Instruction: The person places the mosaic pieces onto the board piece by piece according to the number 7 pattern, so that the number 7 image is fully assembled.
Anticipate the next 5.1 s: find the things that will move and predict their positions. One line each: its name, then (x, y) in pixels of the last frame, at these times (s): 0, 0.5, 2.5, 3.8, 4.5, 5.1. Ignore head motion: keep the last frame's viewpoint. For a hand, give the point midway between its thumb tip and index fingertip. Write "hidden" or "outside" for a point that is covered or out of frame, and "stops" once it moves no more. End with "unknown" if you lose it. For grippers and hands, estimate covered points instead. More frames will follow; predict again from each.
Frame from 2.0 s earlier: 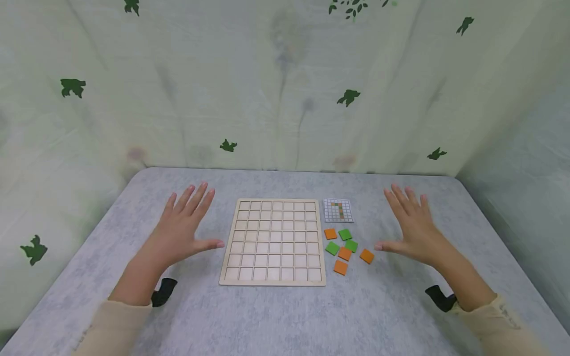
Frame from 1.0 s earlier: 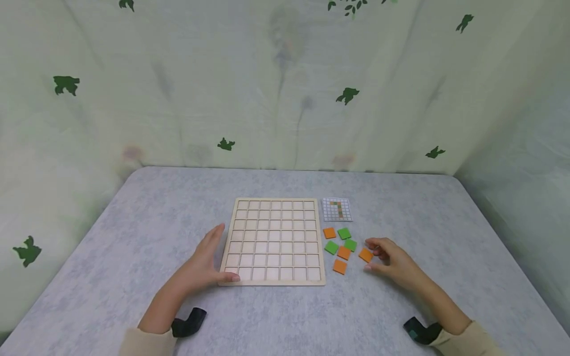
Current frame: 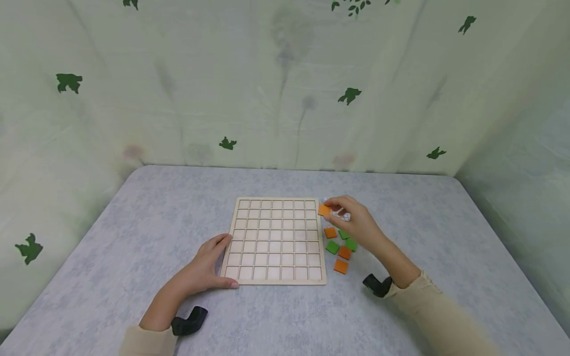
orange square tile: (324, 211) (271, 198) (265, 213) stops
green square tile: (344, 234) (344, 234) hidden (331, 209) (282, 200) (278, 213)
right hand: (316, 212) (264, 199) (322, 217) (320, 210) (274, 201) (268, 212)

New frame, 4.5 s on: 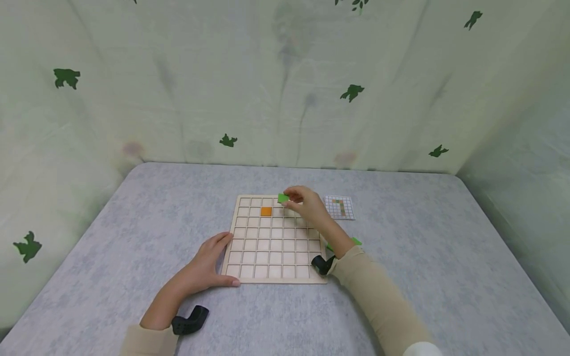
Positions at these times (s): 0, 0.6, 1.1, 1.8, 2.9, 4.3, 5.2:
green square tile: (283, 199) (279, 211) stops
orange square tile: (332, 231) (332, 231) (332, 231) (332, 231) (316, 210) (289, 211) (289, 211)
right hand: (275, 199) (269, 211) (268, 207) (314, 216) (307, 212) (286, 204) (322, 240)

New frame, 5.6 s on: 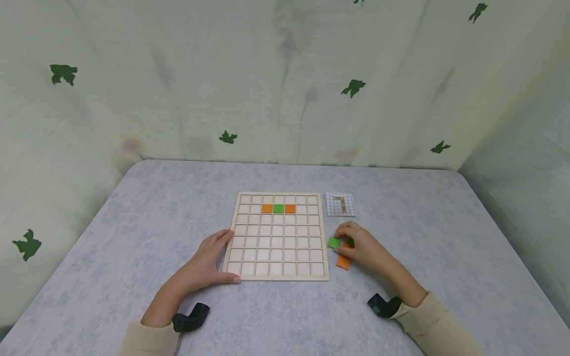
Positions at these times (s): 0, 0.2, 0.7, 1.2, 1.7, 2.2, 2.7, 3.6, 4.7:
green square tile: (335, 242) (332, 235) (301, 210) (295, 217) (290, 219) stops
orange square tile: (343, 262) (343, 262) (343, 262) (343, 262) (343, 262) (343, 262) (343, 262) (343, 261) (294, 228)
right hand: (325, 244) (323, 236) (294, 210) (286, 215) (282, 219) (291, 210) (325, 234) (332, 262) (284, 227)

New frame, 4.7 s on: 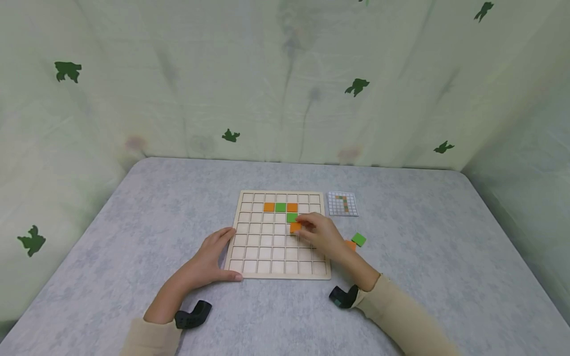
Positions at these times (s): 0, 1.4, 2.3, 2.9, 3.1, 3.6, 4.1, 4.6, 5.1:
green square tile: (359, 239) hidden (359, 238) (323, 224) (308, 229) (293, 239) stops
right hand: (287, 226) (327, 219) (349, 238) (315, 225) (300, 230) (284, 241) (291, 233) (328, 235) (337, 246)

